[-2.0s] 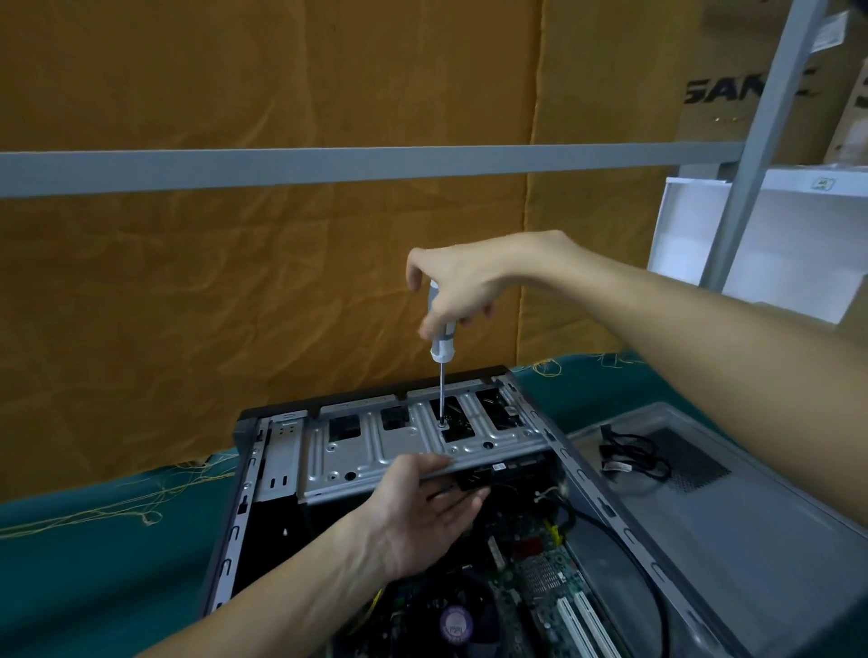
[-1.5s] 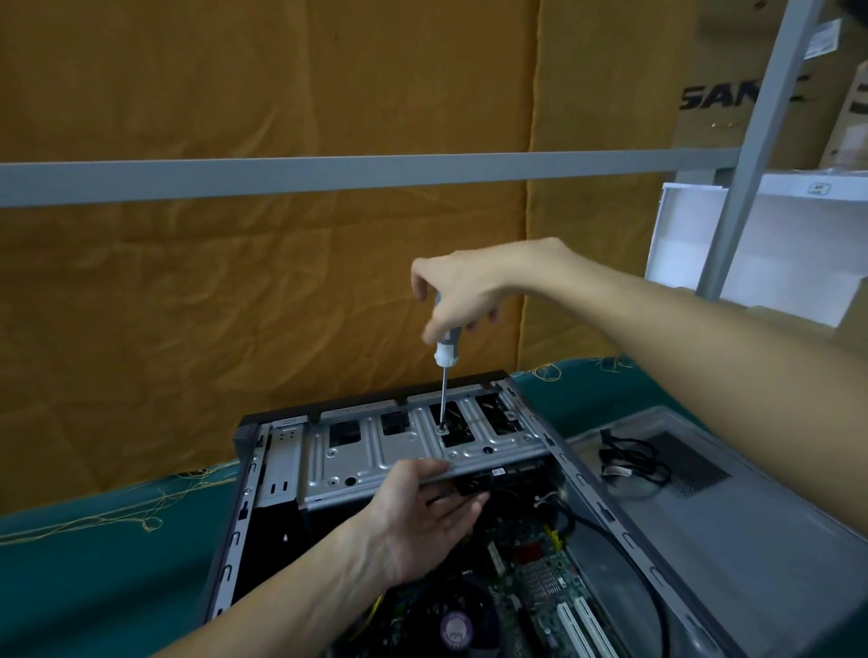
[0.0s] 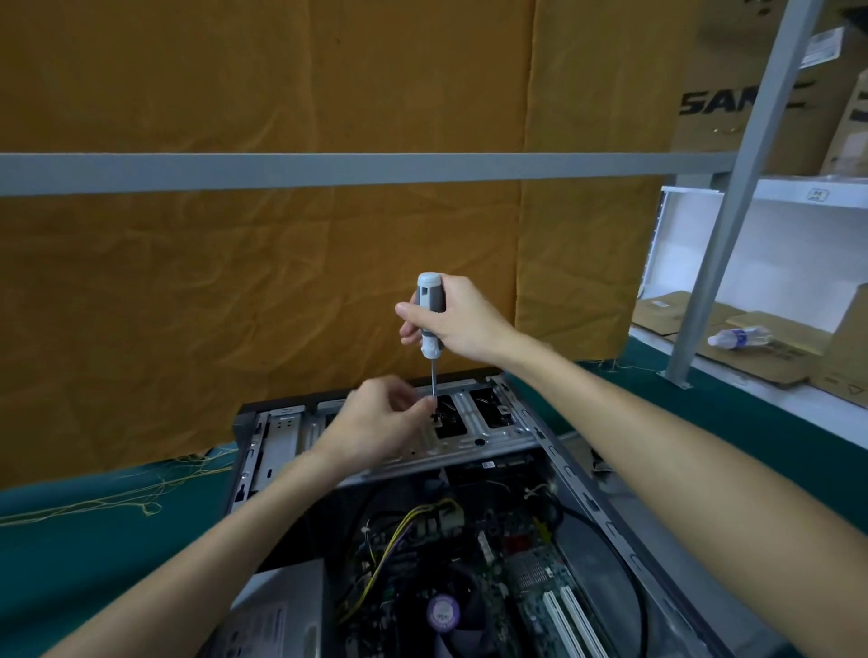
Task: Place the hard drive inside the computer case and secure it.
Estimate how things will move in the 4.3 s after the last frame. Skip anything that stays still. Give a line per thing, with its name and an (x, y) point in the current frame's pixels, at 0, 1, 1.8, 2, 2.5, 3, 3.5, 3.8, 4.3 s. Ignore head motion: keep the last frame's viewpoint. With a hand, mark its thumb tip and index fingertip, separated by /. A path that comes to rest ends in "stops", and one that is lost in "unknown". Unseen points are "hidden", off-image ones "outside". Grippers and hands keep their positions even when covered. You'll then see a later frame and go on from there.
gray and white screwdriver: (431, 345) (438, 353) (440, 354) (436, 356) (440, 350) (473, 309) (564, 415) (556, 416) (582, 401)
left hand: (436, 393)/(426, 408) (465, 428)/(453, 392) (475, 493)/(440, 378) (476, 492)/(441, 380) (475, 492)/(440, 379) (481, 492)/(448, 388) (477, 393)/(462, 367) (476, 392)/(464, 366) (481, 385)/(477, 366)
right hand: (399, 306)/(412, 313) (404, 308)/(430, 323) (403, 305)/(429, 319) (406, 310)/(424, 318) (405, 300)/(433, 312) (422, 267)/(434, 269) (564, 425)/(569, 425) (560, 419)/(557, 423) (531, 372)/(533, 366)

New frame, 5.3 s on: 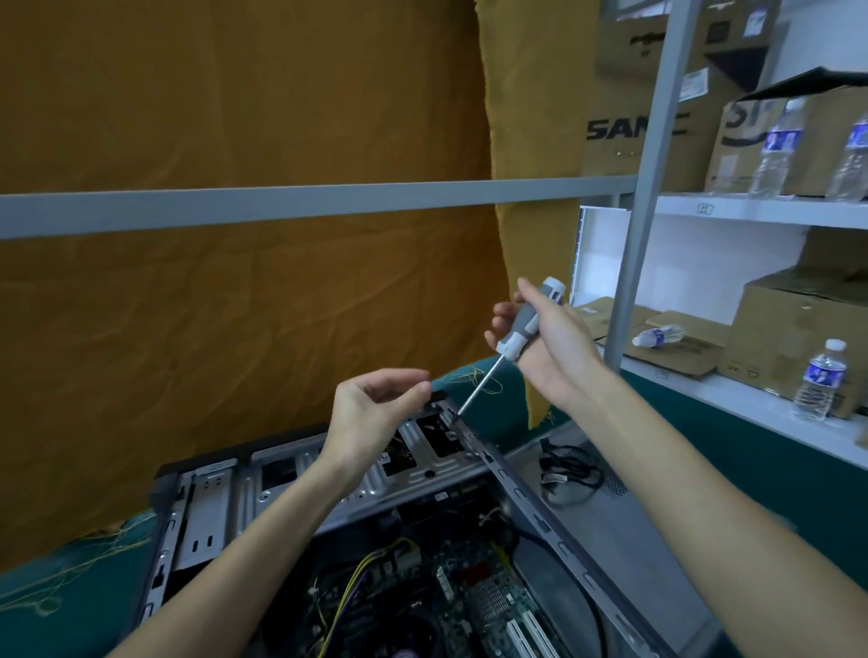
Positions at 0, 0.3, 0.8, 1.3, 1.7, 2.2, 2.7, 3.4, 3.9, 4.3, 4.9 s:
gray and white screwdriver: (513, 345) (523, 349) (517, 355) (476, 351) (463, 360) (457, 358) (459, 362) (449, 361) (452, 363) stops
small black screw: (431, 383) (440, 394) (441, 404) (455, 422) (455, 423) (453, 434) stops
left hand: (430, 384)/(430, 375) (434, 401)/(435, 393) (438, 406)/(441, 399) (451, 427)/(454, 409) (443, 441)/(455, 416) (464, 505)/(447, 418) (465, 498)/(449, 427) stops
right hand: (515, 284)/(511, 297) (545, 303)/(543, 316) (532, 308)/(532, 321) (477, 289)/(466, 309) (455, 296)/(444, 316) (425, 312)/(434, 302) (437, 336)/(439, 314) (438, 341)/(440, 318) (437, 341)/(439, 324) (436, 339)/(443, 320) (438, 337)/(450, 333)

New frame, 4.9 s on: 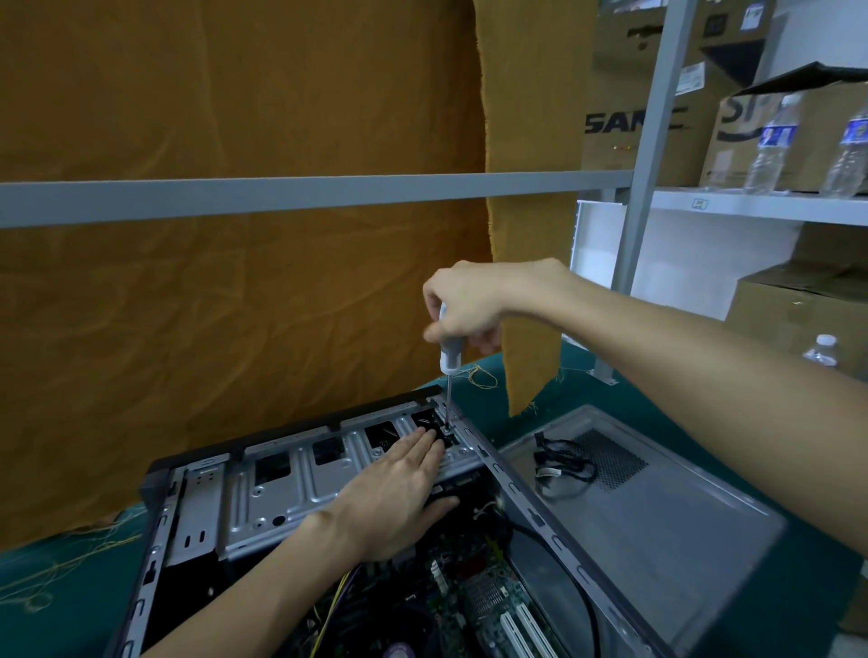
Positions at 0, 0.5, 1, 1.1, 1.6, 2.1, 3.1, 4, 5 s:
gray and white screwdriver: (450, 360) (446, 362) (439, 366) (438, 362) (447, 363) (442, 365) (478, 337) (489, 421) (413, 407)
left hand: (459, 492)/(445, 424) (461, 492)/(445, 424) (461, 494)/(444, 425) (460, 492)/(443, 424) (461, 499)/(442, 429) (458, 497)/(446, 431) (430, 432)/(432, 419) (407, 423)/(404, 396) (362, 358)/(361, 348)
right hand: (432, 332)/(445, 327) (423, 341)/(443, 329) (404, 306)/(420, 327) (408, 312)/(407, 322) (418, 307)/(432, 326) (402, 325)/(429, 338) (423, 303)/(435, 305) (495, 418)/(496, 423) (396, 343)/(389, 353)

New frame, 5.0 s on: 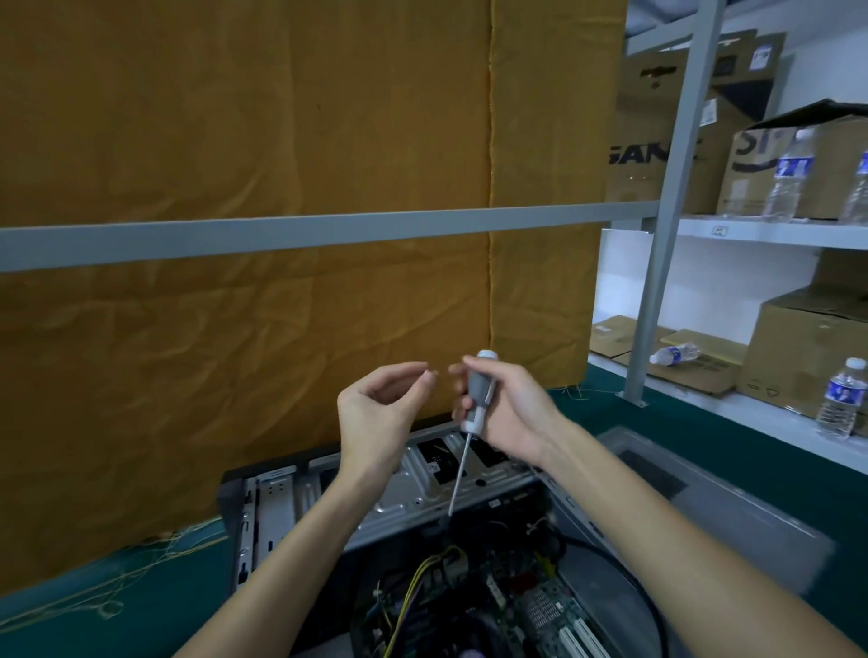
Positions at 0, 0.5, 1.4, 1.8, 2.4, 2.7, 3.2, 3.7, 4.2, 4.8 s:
gray and white screwdriver: (473, 422) (506, 396) (502, 407) (471, 395) (451, 406) (442, 408) (444, 402) (439, 407) (438, 404) (462, 409)
small black screw: (434, 372) (434, 418) (438, 421) (437, 470) (451, 477) (449, 486) stops
left hand: (431, 375)/(429, 367) (429, 424)/(431, 414) (434, 428)/(437, 413) (440, 479)/(442, 452) (457, 467)/(458, 471) (454, 455)/(457, 465) (457, 452)/(462, 459) (452, 448)/(464, 447) (450, 443)/(461, 431) (463, 449)/(473, 448)
right hand: (457, 362)/(449, 372) (529, 364)/(521, 369) (518, 377)/(503, 387) (468, 338)/(468, 344) (425, 358)/(429, 361) (428, 364)/(417, 357) (418, 388)/(422, 375) (423, 381)/(423, 359) (435, 359)/(429, 345) (431, 355)/(458, 360)

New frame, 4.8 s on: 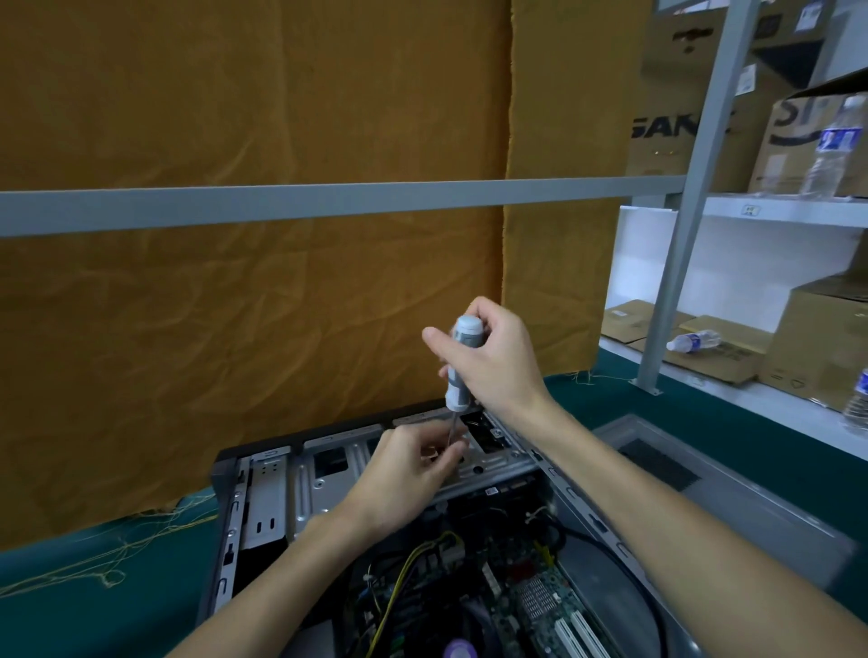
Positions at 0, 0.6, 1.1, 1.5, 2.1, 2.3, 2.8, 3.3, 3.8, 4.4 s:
gray and white screwdriver: (458, 393) (437, 399) (446, 398) (449, 403) (583, 405) (550, 420) (529, 437) (558, 394) (529, 396) (566, 379)
small black screw: hidden hidden hidden hidden hidden hidden hidden (484, 378) (468, 373) (481, 397)
left hand: (461, 435)/(471, 434) (465, 509)/(450, 438) (468, 511)/(447, 447) (467, 514)/(452, 458) (480, 436)/(465, 401) (478, 438)/(462, 399) (477, 438)/(463, 402) (483, 387)/(482, 369) (464, 379)/(464, 365) (478, 406)/(475, 397)
right hand: (428, 336)/(456, 342) (381, 357)/(399, 375) (398, 348)/(437, 358) (411, 348)/(431, 364) (538, 376)/(539, 375) (547, 431)/(551, 432) (543, 440)/(541, 442) (483, 373)/(492, 374) (514, 330)/(517, 337) (596, 343)/(590, 347)

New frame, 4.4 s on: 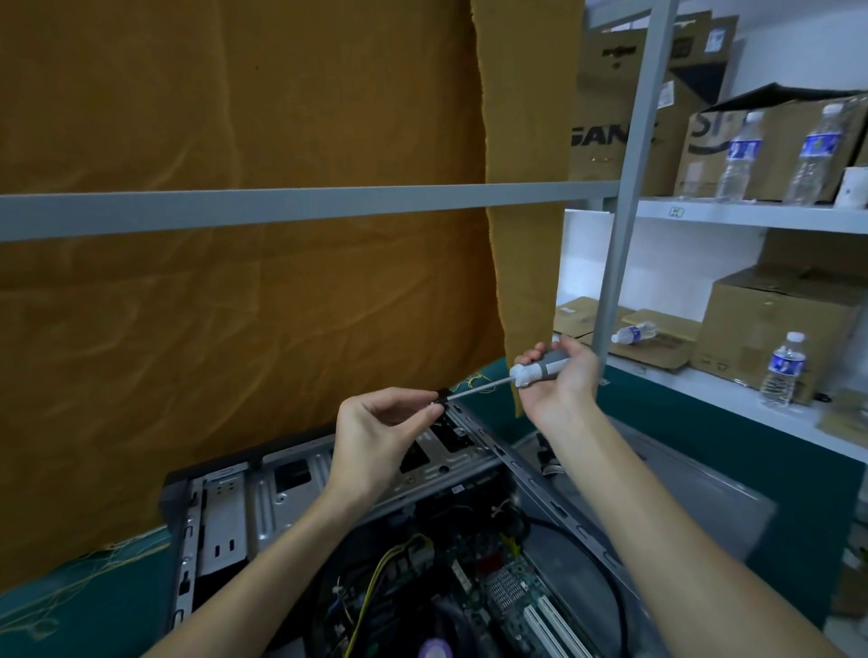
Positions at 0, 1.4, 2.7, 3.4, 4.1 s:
gray and white screwdriver: (523, 374) (491, 374) (486, 374) stops
small black screw: (443, 397) (481, 450) stops
left hand: (441, 407)/(438, 398) (474, 459)/(477, 426) (489, 483)/(475, 434) stops
right hand: (548, 339)/(543, 343) (485, 310)/(474, 309) (451, 338)/(466, 330) (470, 358)/(462, 329) (453, 350)/(464, 330)

